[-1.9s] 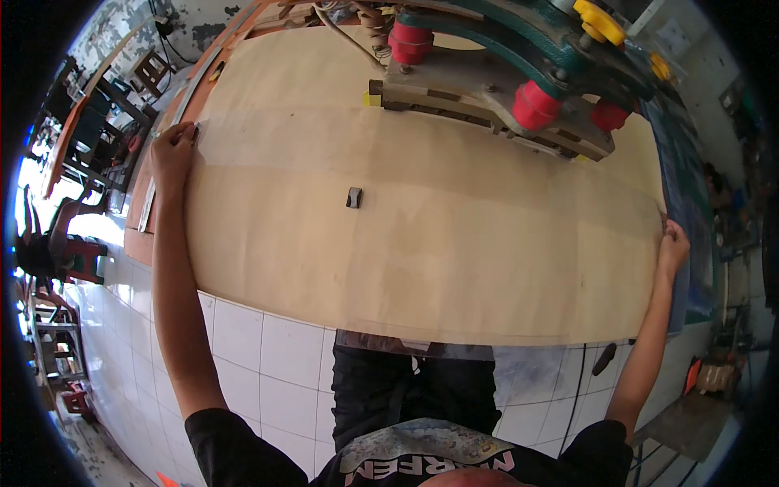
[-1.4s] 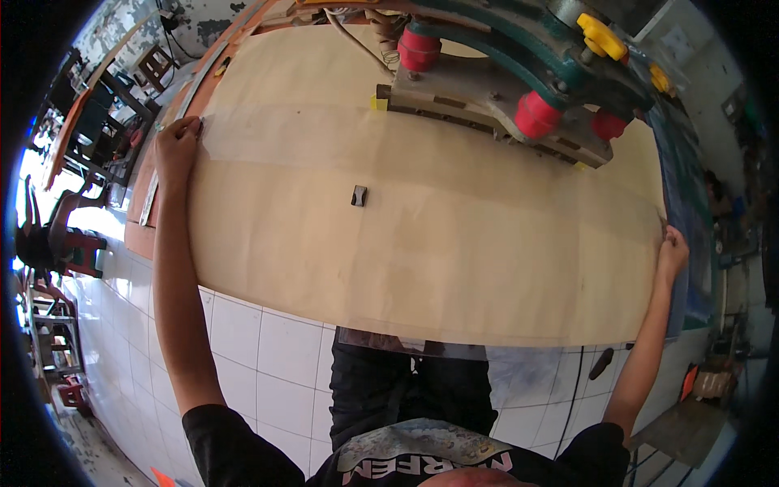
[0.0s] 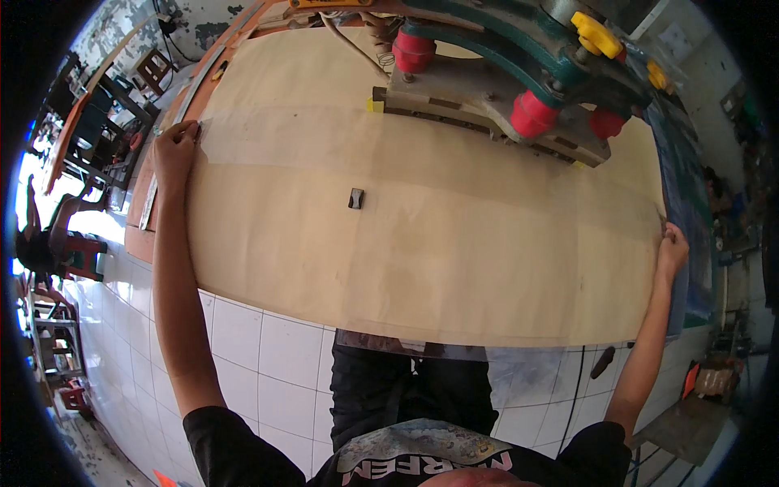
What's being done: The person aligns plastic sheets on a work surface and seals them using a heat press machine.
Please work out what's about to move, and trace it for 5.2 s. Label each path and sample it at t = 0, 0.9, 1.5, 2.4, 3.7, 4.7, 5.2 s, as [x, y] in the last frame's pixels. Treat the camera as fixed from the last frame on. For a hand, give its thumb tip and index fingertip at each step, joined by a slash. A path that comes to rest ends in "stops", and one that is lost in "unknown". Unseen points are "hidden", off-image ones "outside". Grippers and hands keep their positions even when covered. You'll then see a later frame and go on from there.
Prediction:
long clear plastic strip: [467, 166] [480, 165] [466, 155] [445, 153] stops
left hand: [192, 125]/[190, 122] [331, 174]/[344, 151] [413, 201]/[417, 152] [402, 206]/[408, 145] [403, 205]/[408, 140] [400, 210]/[411, 193] [396, 214]/[402, 199]
right hand: [671, 231]/[670, 223] [616, 224]/[616, 202] [481, 220]/[480, 183] [475, 223]/[467, 170] [478, 220]/[471, 164] [484, 227]/[476, 208] [486, 230]/[478, 205]

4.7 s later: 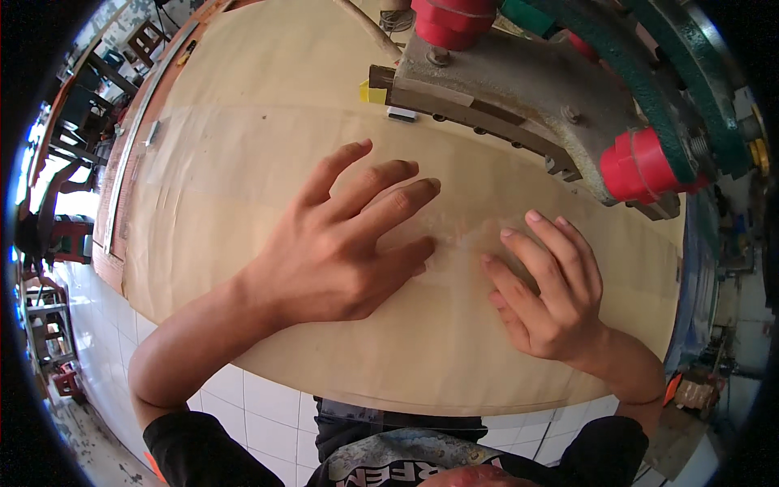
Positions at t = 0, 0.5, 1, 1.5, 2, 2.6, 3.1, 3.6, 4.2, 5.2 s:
long clear plastic strip: [475, 186] [474, 191] [477, 192] [477, 191] [476, 190] [479, 190] [496, 198] [525, 213] [536, 217] [542, 219]
wide clear plastic sheet: [453, 301] [453, 302] [457, 302] [457, 302] [453, 302] [454, 303] [461, 305] [483, 316] [497, 314] [504, 316]
left hand: [404, 262]/[421, 243] [399, 264]/[408, 249] [407, 256]/[426, 233] [400, 259]/[432, 218] [397, 262]/[428, 223] [405, 259]/[427, 224] [405, 254]/[421, 237] [408, 249]/[424, 229] stops
right hand: [509, 290]/[502, 262] [511, 293]/[505, 260] [511, 290]/[528, 228] [512, 286]/[521, 235] [509, 288]/[514, 242] [510, 290]/[518, 248] [509, 292]/[519, 251] [508, 290]/[528, 256] [599, 289]/[617, 257] [606, 288]/[619, 260]

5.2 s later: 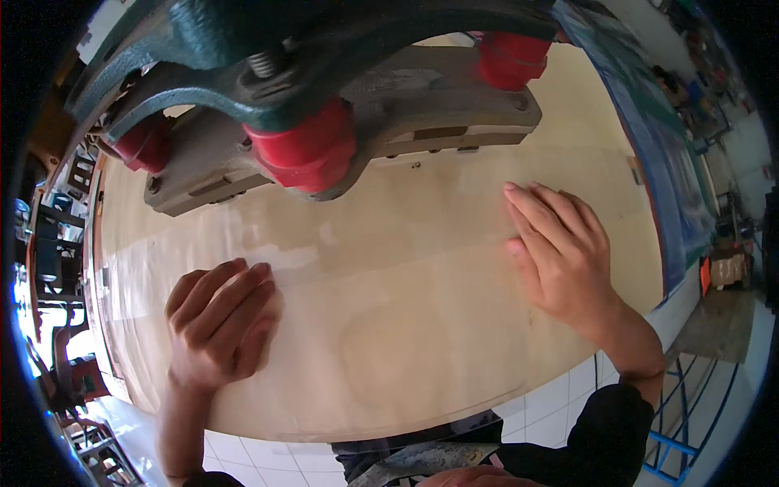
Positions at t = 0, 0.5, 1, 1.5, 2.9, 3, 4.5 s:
long clear plastic strip: [363, 226] [351, 229] [354, 229] [354, 228] [349, 231] [349, 232] [311, 243]
wide clear plastic sheet: [389, 331] [380, 332] [383, 332] [383, 331] [381, 321] [380, 322] [362, 324]
left hand: [263, 311]/[262, 286] [263, 314]/[262, 292] [263, 312]/[262, 293] [264, 312]/[263, 293] [263, 313]/[263, 294] [263, 314]/[263, 293] [263, 311]/[249, 311]
right hand: [520, 247]/[522, 209] [512, 271]/[522, 237] [494, 281]/[480, 220] [504, 251]/[497, 212] [516, 224]/[516, 192] [514, 229]/[513, 193] [484, 288]/[465, 236]

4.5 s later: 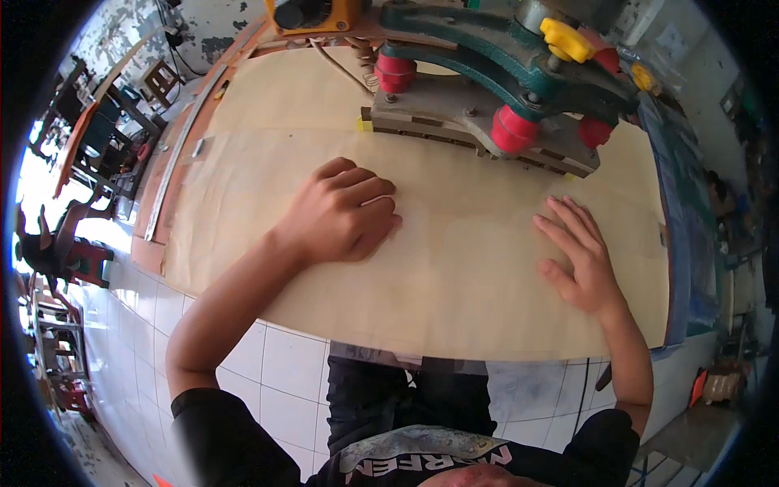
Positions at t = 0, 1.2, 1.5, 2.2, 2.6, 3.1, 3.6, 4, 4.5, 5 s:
long clear plastic strip: [453, 183] [471, 185] [460, 181] [467, 183] [465, 178] [448, 171] [460, 197] [443, 173] [449, 179] [458, 173]
left hand: [392, 216]/[382, 210] [256, 178]/[246, 157] [213, 174]/[210, 150] [202, 162]/[184, 140] [200, 117]/[200, 123] [185, 125]/[177, 117] [186, 124]/[178, 119] [191, 124]/[184, 120] [199, 123]/[187, 120] [203, 143]/[209, 140]

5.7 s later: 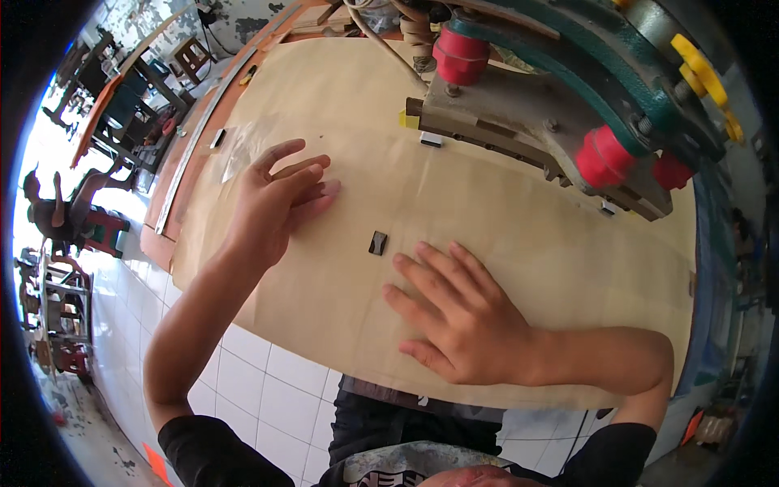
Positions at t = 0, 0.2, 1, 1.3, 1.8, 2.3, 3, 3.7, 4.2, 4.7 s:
long clear plastic strip: [499, 209] [498, 209] [504, 210] [504, 211] [505, 210] [504, 210] [493, 247] [533, 381] [697, 301] [753, 336]
left hand: [317, 168]/[305, 150] [317, 166]/[307, 145] [312, 168]/[303, 148] [310, 167]/[303, 147] [308, 167]/[302, 147] [308, 165]/[303, 145] [301, 250]/[277, 194] [480, 475]/[468, 424] [163, 431]/[134, 371] [147, 326]/[144, 309]

